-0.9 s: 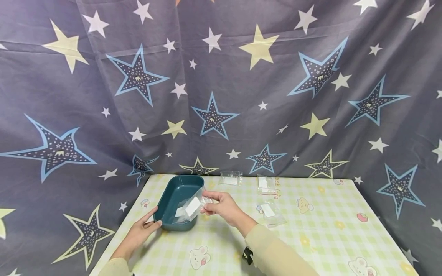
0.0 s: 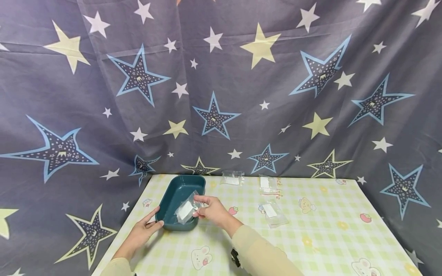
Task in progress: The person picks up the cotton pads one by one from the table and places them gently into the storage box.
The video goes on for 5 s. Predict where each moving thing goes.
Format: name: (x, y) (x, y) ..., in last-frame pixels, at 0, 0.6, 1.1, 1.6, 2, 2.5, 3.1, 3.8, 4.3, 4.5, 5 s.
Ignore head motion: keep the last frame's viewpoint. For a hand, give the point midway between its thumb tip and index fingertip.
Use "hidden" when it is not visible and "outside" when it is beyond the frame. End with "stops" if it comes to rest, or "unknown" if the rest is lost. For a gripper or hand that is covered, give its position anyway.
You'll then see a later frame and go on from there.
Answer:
right hand: (190, 203) (185, 205) (182, 211) (182, 212) (183, 211) (183, 211) (184, 210) (191, 209) (200, 210) (203, 211) (211, 211)

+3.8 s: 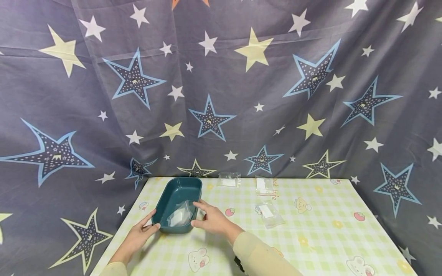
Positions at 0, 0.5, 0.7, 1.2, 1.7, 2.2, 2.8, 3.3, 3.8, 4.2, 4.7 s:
right hand: (188, 211) (196, 212) (200, 212) (208, 213) (215, 212) (220, 211) (228, 206) (243, 200) (262, 197) (271, 197) (272, 200)

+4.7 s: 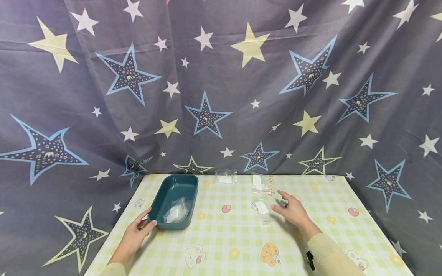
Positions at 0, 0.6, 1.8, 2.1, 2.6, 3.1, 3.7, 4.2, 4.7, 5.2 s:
cotton pad in clear bag: (263, 209) (263, 209) (263, 209) (263, 209) (263, 209) (264, 209) (264, 210) (261, 209) (255, 207) (245, 205)
right hand: (268, 197) (266, 201) (259, 206) (258, 207) (258, 210) (260, 210) (261, 210) (258, 207) (252, 205) (242, 203)

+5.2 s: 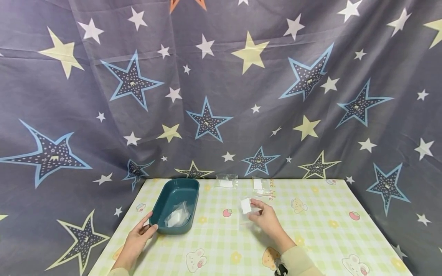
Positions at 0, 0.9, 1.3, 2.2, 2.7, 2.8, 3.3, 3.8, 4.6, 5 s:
cotton pad in clear bag: (246, 209) (227, 212) (223, 209) (216, 204) (209, 200) (208, 200) (199, 200) (188, 204) (183, 207) (180, 205)
right hand: (243, 207) (225, 210) (221, 208) (214, 202) (207, 198) (205, 198) (196, 197) (185, 202) (181, 206) (178, 204)

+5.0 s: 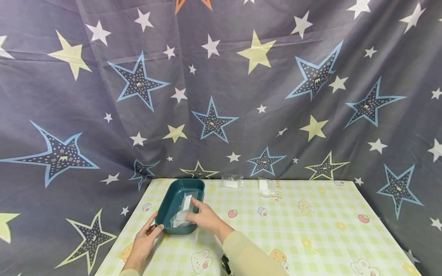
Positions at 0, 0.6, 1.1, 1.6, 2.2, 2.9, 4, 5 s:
right hand: (183, 204) (185, 206) (187, 211) (210, 211) (253, 204) (285, 190) (270, 184) (260, 200)

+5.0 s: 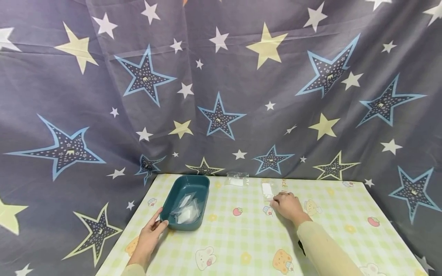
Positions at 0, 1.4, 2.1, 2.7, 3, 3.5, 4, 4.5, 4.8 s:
cotton pad in clear bag with red strip: (269, 192) (273, 224) (273, 224) (271, 221) (269, 215) (264, 198) (246, 186) (232, 182) (227, 180)
right hand: (266, 199) (271, 228) (267, 225) (267, 219) (268, 213) (263, 197) (246, 185) (231, 183) (226, 181)

